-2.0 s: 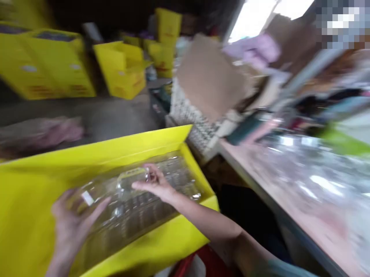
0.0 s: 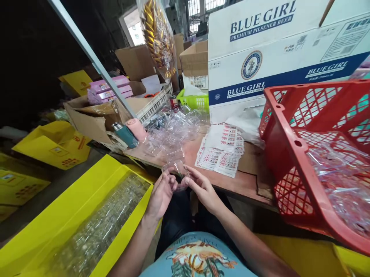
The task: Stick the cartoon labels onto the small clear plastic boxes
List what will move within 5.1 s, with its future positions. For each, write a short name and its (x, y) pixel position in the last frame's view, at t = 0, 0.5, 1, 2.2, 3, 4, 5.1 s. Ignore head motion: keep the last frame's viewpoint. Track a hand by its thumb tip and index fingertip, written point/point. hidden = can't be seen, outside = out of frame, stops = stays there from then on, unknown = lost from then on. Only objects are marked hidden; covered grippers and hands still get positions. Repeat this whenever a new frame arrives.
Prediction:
small clear plastic box: (175, 172) (179, 153) (178, 155) hidden (191, 145) stops
left hand: (165, 173)/(172, 169) (187, 163)/(176, 142) (175, 165)/(169, 143) (210, 144)/(210, 141) (217, 151)/(219, 151) (222, 155)/(223, 155) (225, 156)/(225, 154)
right hand: (185, 183)/(182, 167) (204, 158)/(209, 144) (185, 159)/(183, 153) (228, 145)/(240, 137) (220, 153)/(219, 151) (224, 156)/(221, 156) (234, 151)/(233, 156)

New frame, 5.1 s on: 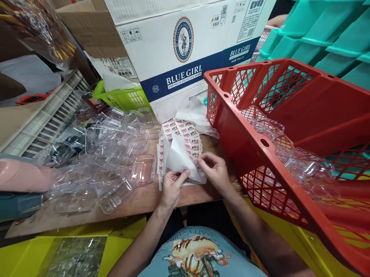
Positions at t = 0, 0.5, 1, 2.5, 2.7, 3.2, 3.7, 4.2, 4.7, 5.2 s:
small clear plastic box: (143, 169) (143, 169) (143, 169) (173, 176) (173, 176) (173, 175) (172, 175) (173, 175) (169, 174) hidden
white sheet of cartoon labels: (182, 158) (192, 156) stops
cartoon label sticker: (197, 160) (210, 145) (192, 165) (178, 175) (178, 175) (176, 175) (175, 175) (175, 175) (171, 175) hidden
left hand: (191, 171)/(189, 165) (195, 170)/(201, 191) (177, 173)/(200, 171) (176, 185)/(170, 181) (177, 184)/(173, 180) (178, 184)/(175, 178) (178, 183)/(174, 175) (177, 184)/(172, 175) (167, 178)/(169, 177) unknown
right hand: (197, 159)/(199, 166) (224, 143)/(220, 145) (201, 166)/(195, 158) (209, 214)/(187, 181) (207, 211)/(187, 180) (204, 205)/(188, 178) (202, 203)/(187, 177) (199, 204)/(186, 178) (184, 209)/(188, 182) unknown

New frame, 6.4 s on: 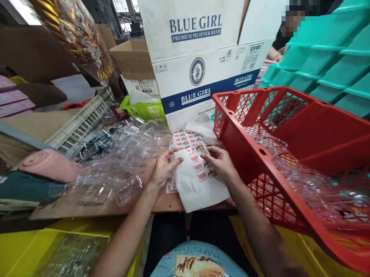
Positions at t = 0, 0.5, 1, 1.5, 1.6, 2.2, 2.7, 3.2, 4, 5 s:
small clear plastic box: (128, 190) (128, 190) (128, 190) (128, 190) (128, 190) (128, 190) (128, 190) (129, 191) (128, 189) (171, 168)
white sheet of cartoon labels: (198, 177) (193, 184) (194, 183) (195, 185) (194, 185) (192, 183) (188, 180) (186, 186) stops
cartoon label sticker: hidden hidden hidden (188, 160) (193, 166) (206, 155) (201, 159) hidden hidden (186, 168)
left hand: (184, 161)/(183, 155) (183, 165)/(183, 162) (183, 163)/(181, 162) (185, 168)/(184, 164) (185, 168)/(183, 164) (185, 166)/(185, 152) (185, 183)/(179, 159) (130, 203)/(128, 190) (121, 193)/(130, 177) (170, 165)/(172, 159)
right hand: (201, 153)/(201, 151) (184, 164)/(182, 163) (190, 158)/(188, 161) (189, 160)/(189, 166) (193, 157)/(191, 163) (206, 149)/(205, 153) (202, 151)/(202, 152) (153, 195)/(153, 164) (156, 206)/(156, 175) (206, 191)/(193, 168)

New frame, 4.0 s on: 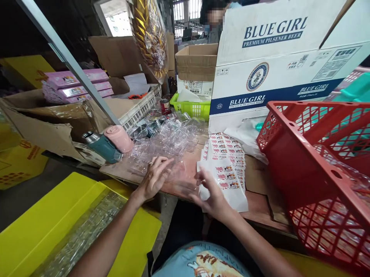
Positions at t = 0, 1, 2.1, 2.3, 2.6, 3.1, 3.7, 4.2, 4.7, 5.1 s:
small clear plastic box: (171, 171) (209, 165) (212, 172) (212, 173) (211, 172) (211, 173) (208, 173) (335, 210) outside outside
cartoon label sticker: hidden (227, 171) (216, 176) (214, 175) (211, 175) (210, 175) (209, 174) (250, 191) (332, 226) outside
left hand: (168, 171)/(174, 161) (212, 161)/(214, 157) (216, 175)/(216, 168) (216, 175)/(216, 168) (215, 176)/(214, 170) (215, 176)/(214, 171) (214, 170)/(212, 168) unknown
right hand: (193, 193)/(201, 166) (255, 195)/(237, 170) (245, 197)/(229, 178) (242, 197)/(228, 178) (234, 196)/(226, 176) (231, 197)/(227, 177) (224, 193)/(240, 171) unknown

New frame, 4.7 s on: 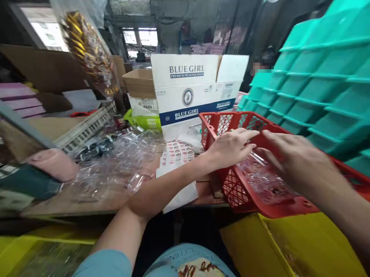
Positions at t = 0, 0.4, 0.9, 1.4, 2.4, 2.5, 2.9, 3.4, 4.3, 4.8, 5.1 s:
small clear plastic box: (257, 163) (274, 189) (274, 189) hidden hidden hidden hidden hidden hidden hidden hidden
small clear plastic box: (139, 180) (139, 180) (139, 180) (139, 180) (139, 180) (139, 180) (139, 180) (139, 180) (141, 178) (161, 177) (171, 176)
white sheet of cartoon labels: (176, 185) (175, 182) (182, 180) (176, 172) (177, 173) (178, 174) (180, 176) (182, 170) stops
cartoon label sticker: (232, 185) (275, 190) (275, 190) hidden hidden hidden hidden hidden hidden hidden hidden
cartoon label sticker: hidden hidden hidden hidden (176, 160) (177, 160) (178, 160) (190, 157) (184, 151) (172, 165) (171, 173)
left hand: (248, 150)/(256, 142) (172, 194)/(175, 184) (173, 169)/(171, 165) (172, 165)/(174, 165) (176, 167)/(177, 163) (176, 169)/(177, 163) (175, 168)/(175, 164) (171, 167)/(168, 157) (158, 177)/(155, 174) (163, 173)/(162, 168) (168, 177)/(165, 172)
right hand: (257, 157)/(255, 139) (181, 180)/(187, 168) (186, 164)/(187, 168) (174, 168)/(174, 168) (177, 166)/(175, 167) (176, 166)/(175, 170) (177, 166)/(176, 167) (195, 155)/(194, 158) (190, 159)/(189, 153) (187, 182)/(179, 169) (186, 188)/(177, 175)

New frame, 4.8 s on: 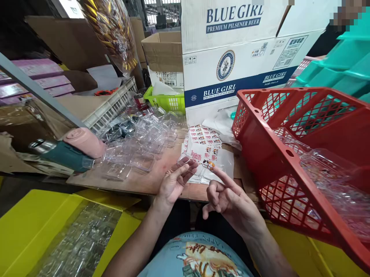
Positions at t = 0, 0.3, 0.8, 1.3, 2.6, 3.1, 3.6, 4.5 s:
small clear plastic box: (185, 167) (196, 168) (194, 169) (193, 168) (193, 165) outside hidden hidden
white sheet of cartoon labels: (211, 162) (211, 162) (211, 162) (211, 162) (211, 162) (211, 162) (211, 162) (204, 170)
cartoon label sticker: (203, 162) (200, 168) (196, 169) (194, 167) (195, 165) hidden hidden hidden
left hand: (189, 167)/(188, 159) (197, 173)/(192, 166) (196, 173)/(193, 164) (195, 172)/(192, 162) (189, 168)/(187, 165) outside/(365, 152) (215, 145)/(219, 141) (196, 158)/(199, 147)
right hand: (227, 190)/(213, 167) (222, 194)/(209, 173) (216, 192)/(205, 173) (213, 189)/(203, 172) (191, 201)/(201, 173) outside (271, 256)/(265, 221) (209, 152)/(204, 149)

